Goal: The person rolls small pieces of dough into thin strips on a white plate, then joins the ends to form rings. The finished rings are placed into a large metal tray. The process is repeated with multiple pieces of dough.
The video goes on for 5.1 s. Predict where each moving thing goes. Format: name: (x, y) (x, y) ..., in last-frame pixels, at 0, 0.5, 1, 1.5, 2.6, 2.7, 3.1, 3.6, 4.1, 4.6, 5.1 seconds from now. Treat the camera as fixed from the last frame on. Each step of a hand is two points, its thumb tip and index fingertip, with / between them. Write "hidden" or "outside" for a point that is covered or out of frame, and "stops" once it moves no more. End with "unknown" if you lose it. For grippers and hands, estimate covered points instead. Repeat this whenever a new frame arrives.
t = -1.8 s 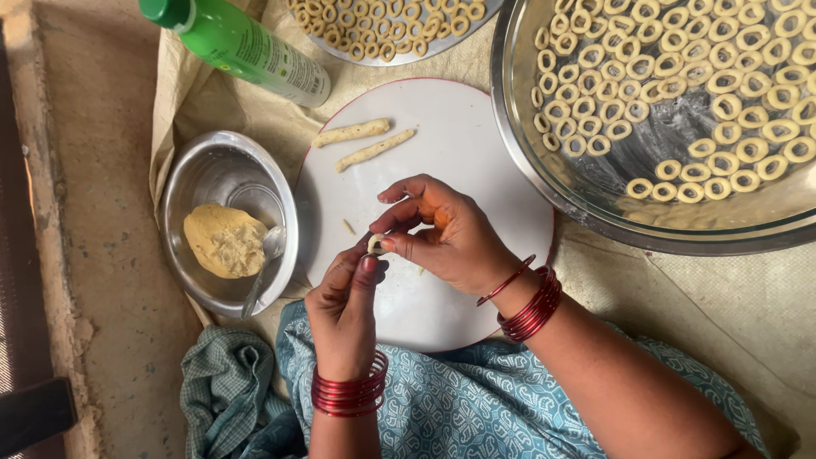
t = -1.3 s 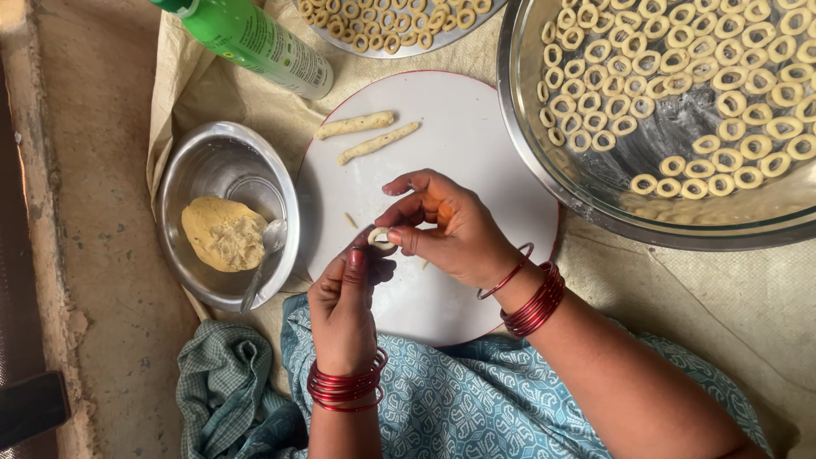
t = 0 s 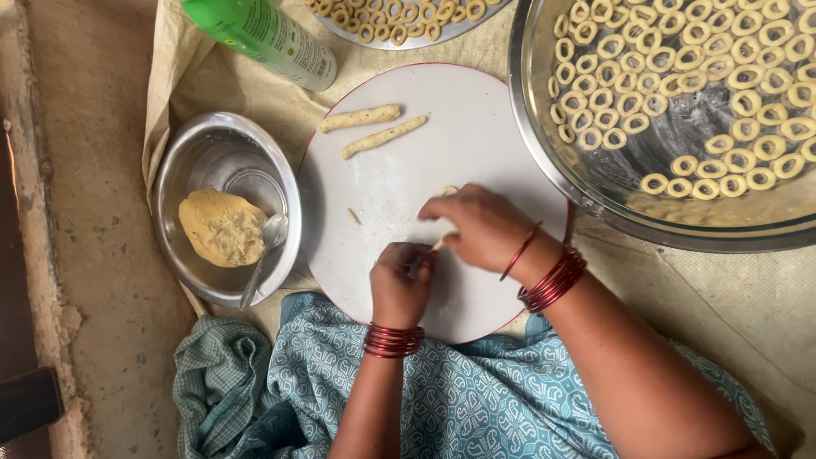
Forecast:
thin dough piece: (437, 245) (402, 273) (369, 303) (355, 299) (366, 312) (376, 292) hidden hidden hidden hidden hidden
left hand: (430, 257)/(426, 253) (340, 237)/(393, 223) (307, 257)/(363, 210) (289, 260)/(343, 205) (303, 262)/(355, 202) (303, 262)/(361, 202) (330, 267)/(412, 204) (344, 320)/(396, 221) (305, 297)/(343, 210) (302, 324)/(315, 229) (342, 284)/(395, 243)
right hand: (444, 235)/(423, 215) (407, 267)/(403, 259) (385, 302)/(370, 303) (415, 305)/(342, 278) (406, 310)/(327, 271) (412, 295)/(360, 255) (354, 298)/(344, 222) (342, 329)/(319, 257) (331, 377)/(295, 281) (332, 348)/(300, 239) (383, 268)/(372, 167)

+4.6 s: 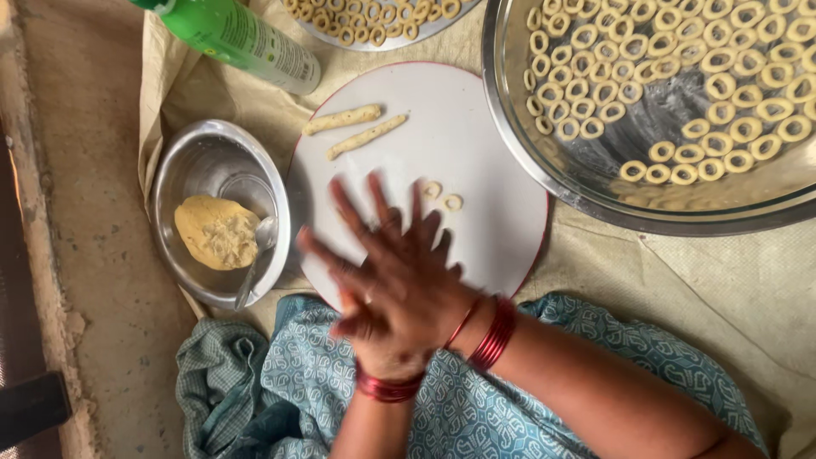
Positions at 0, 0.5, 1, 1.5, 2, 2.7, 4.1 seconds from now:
thin dough piece: hidden hidden hidden hidden (429, 299) hidden (360, 251)
left hand: (296, 324)/(307, 232) (337, 286)/(392, 245) (353, 287)/(409, 225) (349, 282)/(406, 229) (349, 265)/(447, 236) (346, 276)/(394, 222) (352, 261)/(347, 244)
right hand: (322, 347)/(290, 241) (371, 269)/(360, 170) (367, 234)/(379, 145) (382, 235)/(386, 167) (399, 224)/(409, 167) (361, 266)/(365, 201) (380, 239)/(382, 224)

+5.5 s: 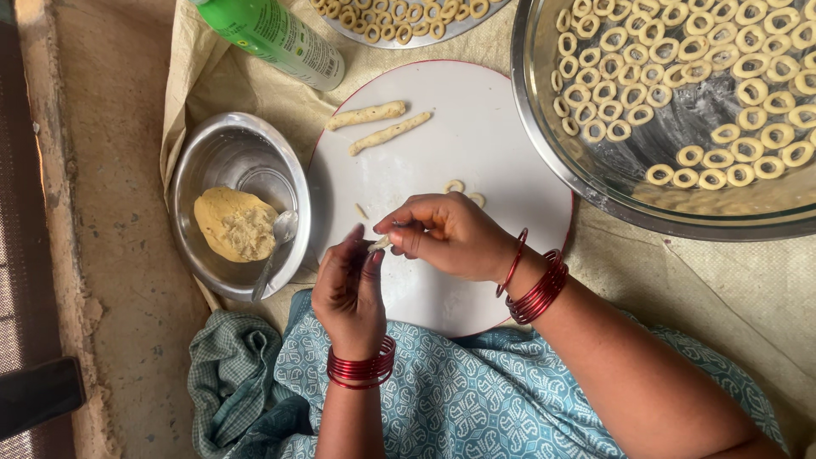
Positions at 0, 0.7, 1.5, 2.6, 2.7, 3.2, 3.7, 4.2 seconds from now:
thin dough piece: (380, 244) (359, 276) hidden hidden hidden (406, 272) (389, 237) (376, 243)
left hand: (378, 254)/(365, 234) (300, 257)/(352, 210) (349, 258)/(412, 209) (371, 257)/(418, 212) (360, 257)/(434, 211) (334, 258)/(402, 214) (385, 254)/(383, 237) (360, 259)/(342, 244)
right hand: (395, 238)/(381, 233) (374, 280)/(379, 263) (362, 275)/(347, 226) (357, 229)/(389, 168) (356, 228)/(390, 167) (402, 291)/(413, 277) (396, 231)/(395, 223) (389, 241)/(381, 224)

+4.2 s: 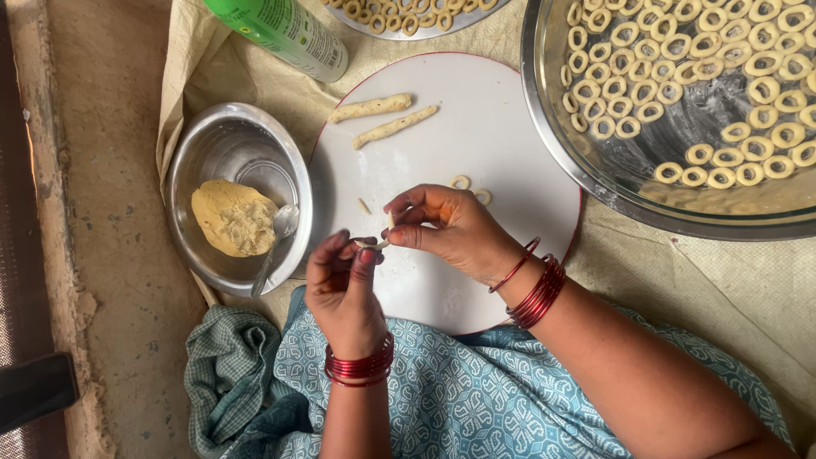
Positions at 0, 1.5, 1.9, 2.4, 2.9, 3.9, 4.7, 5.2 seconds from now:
small dough ring: (460, 184) (460, 184) (460, 184) (460, 184) (460, 184) hidden (534, 130) hidden
thin dough piece: (383, 238) (387, 237) (385, 240) (376, 210) (637, 142) (606, 143) stops
left hand: (367, 254)/(348, 238) (381, 248)/(385, 233) (375, 245)/(387, 235) (368, 223)/(369, 209) (620, 150)/(640, 137) (510, 135)/(512, 123) (522, 140)/(515, 135) (578, 125)/(580, 128)
right hand: (397, 236)/(389, 219) (399, 240)/(389, 220) (404, 227)/(392, 206) (415, 212)/(404, 204) (411, 292)/(413, 291) (418, 295)/(419, 292) (412, 309)/(414, 303) (436, 274)/(437, 266)

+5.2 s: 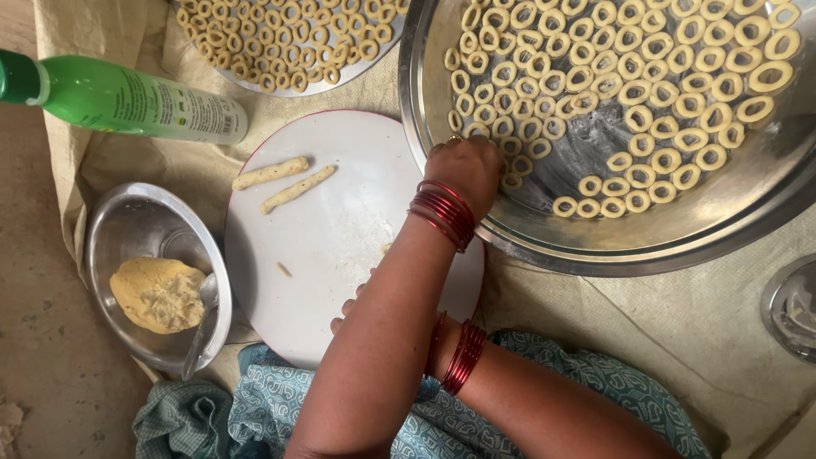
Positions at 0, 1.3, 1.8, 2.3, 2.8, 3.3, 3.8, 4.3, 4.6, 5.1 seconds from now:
small dough ring: (388, 249) (414, 227) hidden hidden hidden hidden hidden hidden hidden hidden
long tapered dough roll: (297, 189) (297, 189) (297, 189) (297, 189) (297, 189) (297, 189) (310, 184) (339, 272) (331, 275) (279, 198)
tiny dough scrap: (283, 269) (283, 269) (283, 269) (283, 269) (283, 269) (280, 270) (335, 270) stops
left hand: (483, 168)/(487, 168) (432, 218)/(428, 215) (516, 178)/(518, 180) (509, 178)/(507, 179) (472, 179)/(482, 181) (293, 260)/(273, 260) (310, 200)/(292, 176) (342, 285)/(344, 266) (338, 281)/(345, 270) (279, 220)/(270, 193)
right hand: (362, 343)/(363, 333) (346, 379)/(348, 365) (357, 346)/(356, 323) (352, 359)/(347, 333) (358, 365)/(357, 353) (365, 358)/(378, 357) (364, 351)/(375, 342) (351, 278)/(349, 263) (344, 281)/(348, 273) (349, 297)/(363, 294)

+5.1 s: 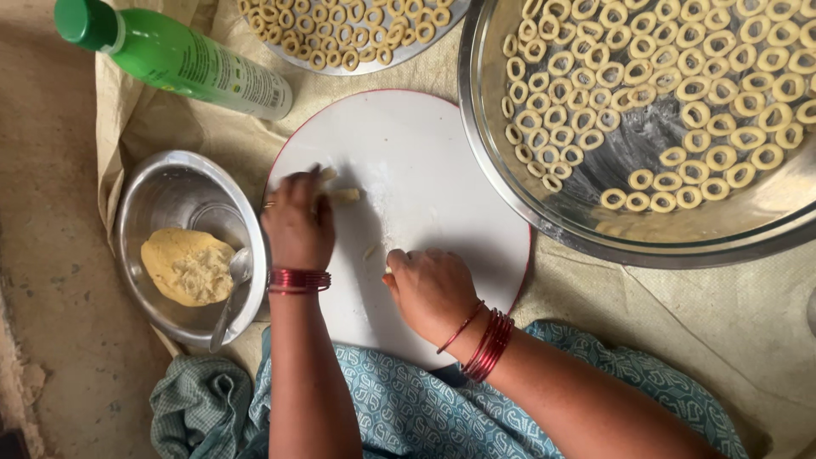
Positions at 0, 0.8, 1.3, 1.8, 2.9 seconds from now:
long tapered dough roll: (321, 176) (326, 153) stops
short dough piece: (389, 268) (380, 258) (374, 251) (341, 314) hidden
left hand: (319, 198)/(313, 171) (341, 215)/(334, 187) (366, 261)/(367, 252) (297, 278)/(354, 237) (267, 335)/(348, 259)
right hand: (386, 275)/(399, 274) (411, 258)/(411, 256) (384, 262)/(376, 245) (357, 318)/(342, 285) (354, 389)/(346, 360)

